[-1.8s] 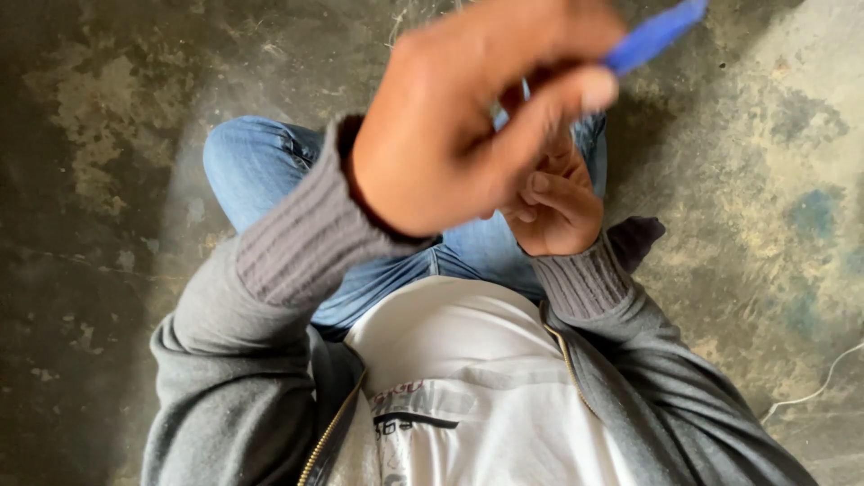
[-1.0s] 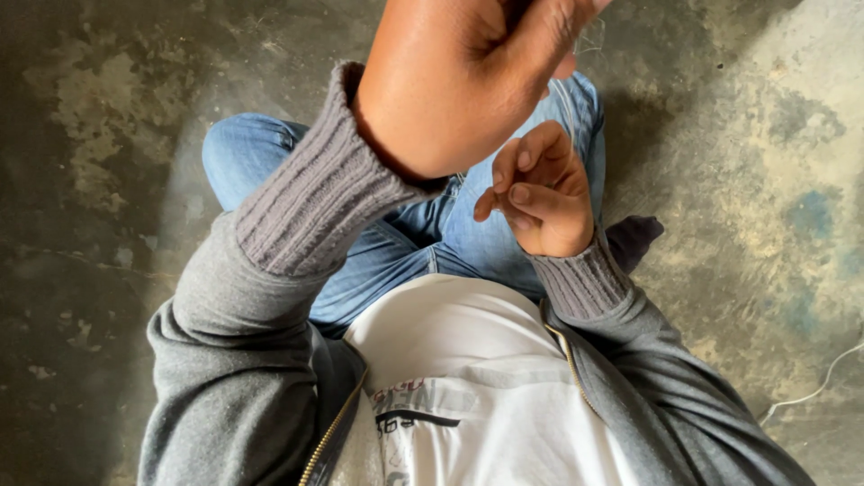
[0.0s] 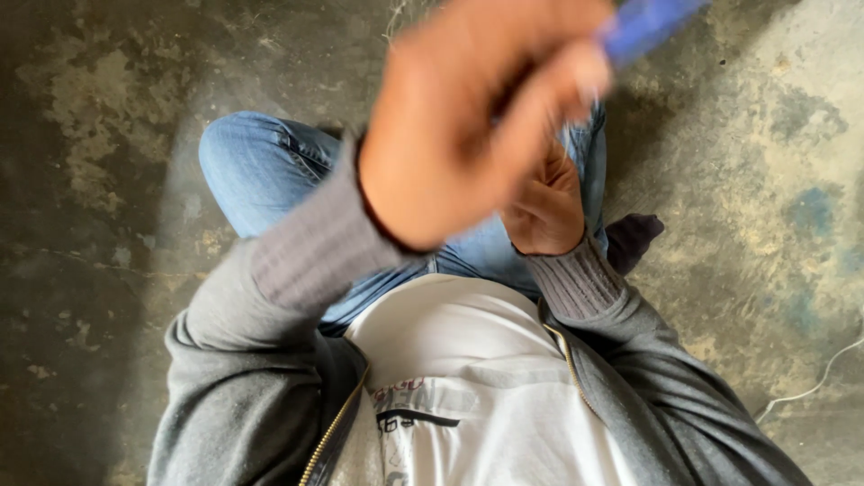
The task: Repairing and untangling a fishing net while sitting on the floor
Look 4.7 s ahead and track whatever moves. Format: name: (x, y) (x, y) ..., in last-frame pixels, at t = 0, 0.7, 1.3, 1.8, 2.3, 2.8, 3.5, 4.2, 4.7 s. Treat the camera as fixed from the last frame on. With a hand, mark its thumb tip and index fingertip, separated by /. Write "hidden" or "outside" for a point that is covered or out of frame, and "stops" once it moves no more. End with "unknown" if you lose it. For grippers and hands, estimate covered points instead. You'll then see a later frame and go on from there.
blue netting needle: (614, 43) (490, 147) (477, 151) (495, 202) (496, 142) (543, 178) (472, 190) (493, 261) (536, 262)
white fishing net: (405, 16) (531, 56) (533, 53) (568, 46) (551, 55) (531, 54) (554, 58) (559, 63) (562, 60)
left hand: (588, 69)/(572, 116) (487, 151)/(481, 141) (479, 156)/(473, 137) (490, 215)/(496, 206) (504, 149)/(489, 133) (528, 183)/(535, 162) (466, 198)/(472, 187) (499, 265)/(516, 258) (522, 265)/(543, 247)
right hand: (516, 186)/(538, 182) (562, 182)/(542, 180) (575, 162)/(545, 179) (592, 158)/(568, 151) (576, 188)/(557, 177) (578, 158)/(544, 175) (575, 174)/(568, 166) (542, 183)/(567, 177) (546, 195)/(568, 175)

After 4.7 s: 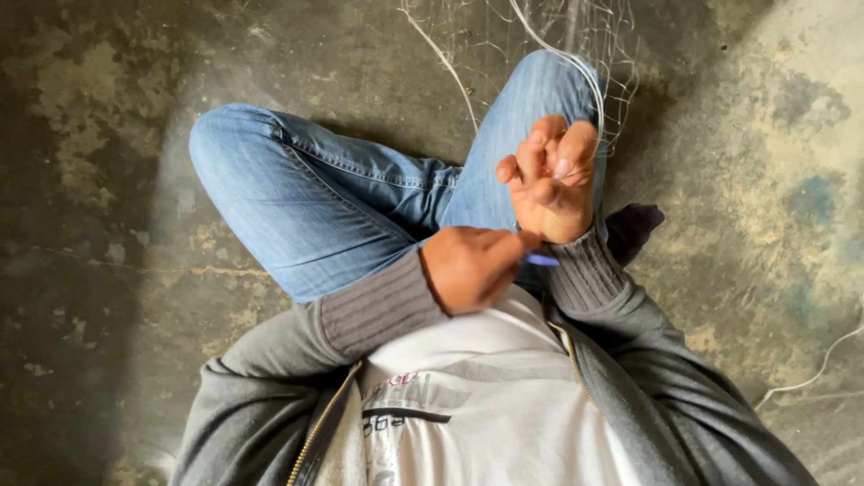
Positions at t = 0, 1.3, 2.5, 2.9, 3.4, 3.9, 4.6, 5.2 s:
blue netting needle: (532, 258) (426, 156) (486, 99) (488, 129) (515, 172) (574, 297) (552, 375) (461, 119)
white fishing net: (556, 51) (550, 50) (538, 47) (540, 46) (527, 46) (518, 50) (536, 46) (544, 49)
left hand: (518, 262)/(539, 243) (432, 185)/(438, 167) (470, 92)/(475, 89) (478, 122)/(475, 120) (503, 177)/(512, 150) (551, 289)/(576, 282) (535, 368)/(561, 357) (456, 122)/(475, 106)
right hand: (541, 190)/(563, 169) (570, 146)/(554, 161) (571, 159)/(553, 171) (578, 183)/(554, 180) (550, 188)/(551, 180) (546, 158)/(526, 137) (570, 166)/(558, 152) (536, 179)/(559, 162)

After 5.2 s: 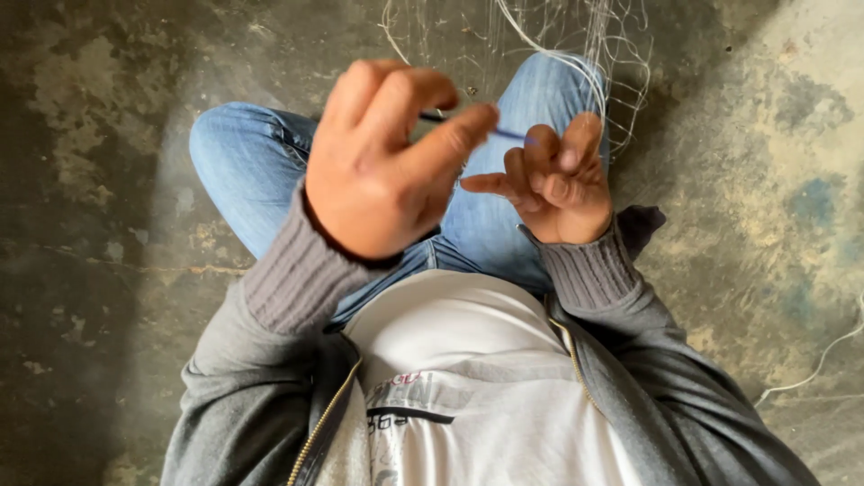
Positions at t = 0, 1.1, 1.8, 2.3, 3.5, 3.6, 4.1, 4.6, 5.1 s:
blue netting needle: (473, 126) (509, 177) (388, 401) (434, 203) (115, 344) (95, 339) (80, 349) (384, 385) (558, 370)
left hand: (467, 130)/(487, 112) (502, 190)/(528, 164) (386, 353)/(407, 333) (452, 214)/(446, 195) (256, 313)/(290, 313) (242, 308)/(264, 309) (237, 342)/(253, 344) (428, 378)/(474, 392) (546, 367)/(598, 367)
right hand: (545, 184)/(569, 168) (547, 191)/(559, 168) (577, 200)/(573, 186) (589, 190)/(589, 179) (608, 220)/(592, 192) (608, 219)/(591, 192) (606, 208)/(584, 185) (542, 197)/(554, 171) (540, 171)/(536, 161)

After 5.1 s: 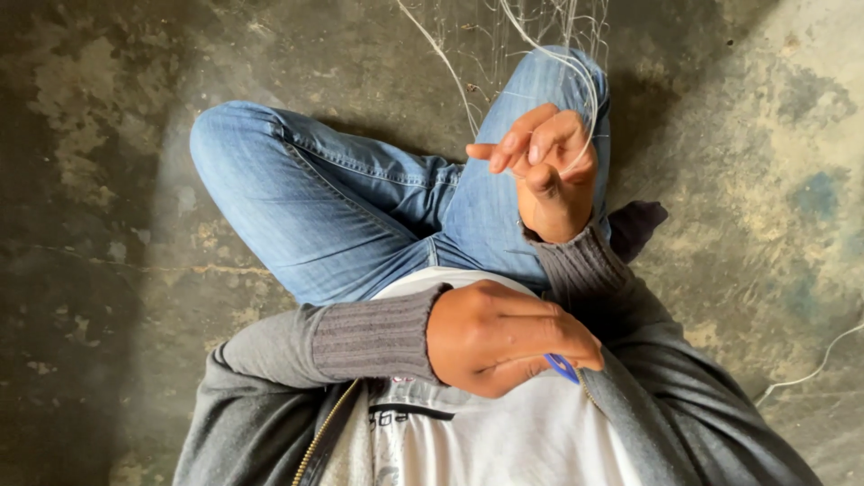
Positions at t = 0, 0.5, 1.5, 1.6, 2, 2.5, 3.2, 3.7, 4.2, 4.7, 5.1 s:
blue netting needle: (559, 364) (404, 185) (533, 318) (534, 298) (505, 168) (508, 161) (523, 145) (543, 179) (568, 275) (514, 228) (515, 214)
white fishing net: (540, 46) (544, 49) (552, 51) (553, 50) (556, 53) (540, 50) (549, 50) (535, 50) (550, 42) (545, 33) (542, 28)
left hand: (548, 361)/(599, 362) (436, 196)/(486, 169) (545, 339)/(556, 353) (541, 317)/(551, 329) (501, 181)/(508, 149) (516, 164)/(506, 151) (504, 146)/(507, 135) (527, 177)/(545, 146) (562, 317)/(586, 312) (517, 215)/(524, 211) (502, 217)/(522, 206)
right hand: (541, 168)/(537, 158) (549, 154)/(535, 165) (539, 209)/(553, 168) (571, 214)/(559, 169) (581, 217)/(565, 181) (589, 210)/(543, 194) (580, 214)/(544, 197) (573, 206)/(541, 191) (530, 192)/(536, 176) (560, 205)/(539, 183) (550, 206)/(541, 188)

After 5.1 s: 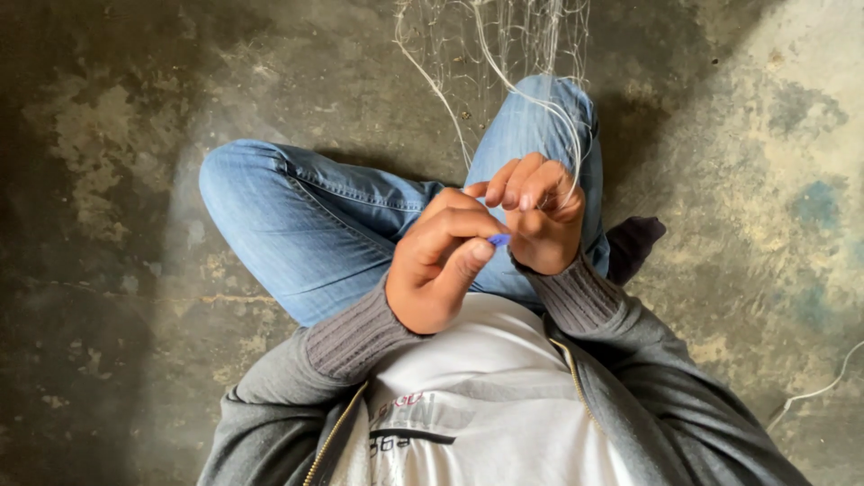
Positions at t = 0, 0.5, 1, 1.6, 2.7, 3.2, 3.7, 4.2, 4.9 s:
blue netting needle: (497, 240) (426, 258) (487, 320) (483, 405) hidden hidden hidden (397, 318) (517, 223)
white fishing net: (516, 68) (522, 82) (580, 99) (563, 101) (576, 108) (564, 115) (563, 110) (569, 101) (571, 105)
left hand: (484, 244)/(504, 233) (425, 266)/(447, 249) (492, 327)/(507, 315) (495, 422)/(502, 417) unknown
right hand: (534, 231)/(527, 212) (577, 250)/(540, 232) (594, 300)/(586, 260) (558, 277)/(560, 247) (554, 267)/(564, 252) (562, 297)/(565, 267) (555, 275)/(569, 255) (524, 223)/(562, 226) (582, 212)/(562, 232)

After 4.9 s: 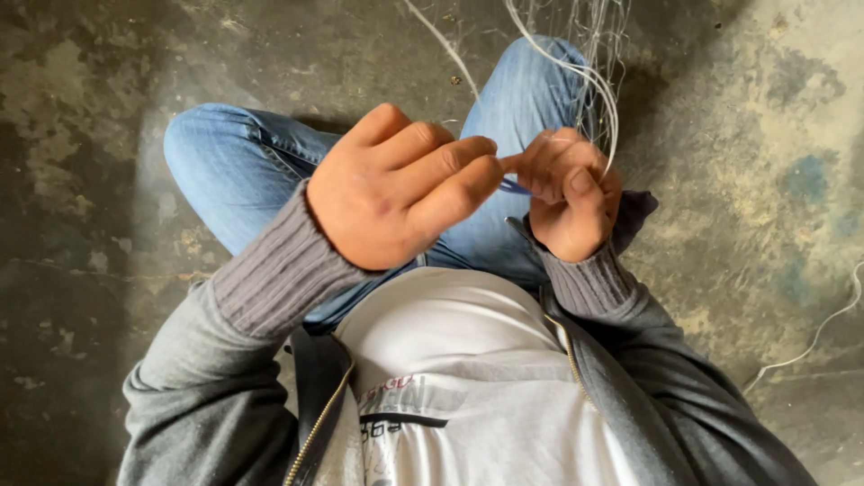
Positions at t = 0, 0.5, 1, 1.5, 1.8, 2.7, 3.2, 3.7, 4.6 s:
blue netting needle: (508, 185) (524, 173) (553, 183) (324, 25) (209, 55) (444, 251) (514, 298) (499, 253) hidden
white fishing net: (570, 51) (545, 49) (516, 43) (532, 42) (535, 43) (582, 53) (570, 53) (532, 21) (512, 3)
left hand: (480, 177)/(495, 164) (502, 175)/(522, 152) (534, 183)/(547, 156) outside (133, 4)/outside (430, 257)/(439, 258) (499, 300)/(508, 287) (493, 264)/(510, 253) outside/(569, 468)
right hand: (577, 175)/(555, 198) (567, 185)/(545, 211) (535, 184)/(537, 193) (562, 200)/(538, 201) (569, 191)/(549, 198) (575, 208)/(566, 200) (555, 215)/(559, 204) (573, 219)/(552, 186) (643, 267)/(561, 211)

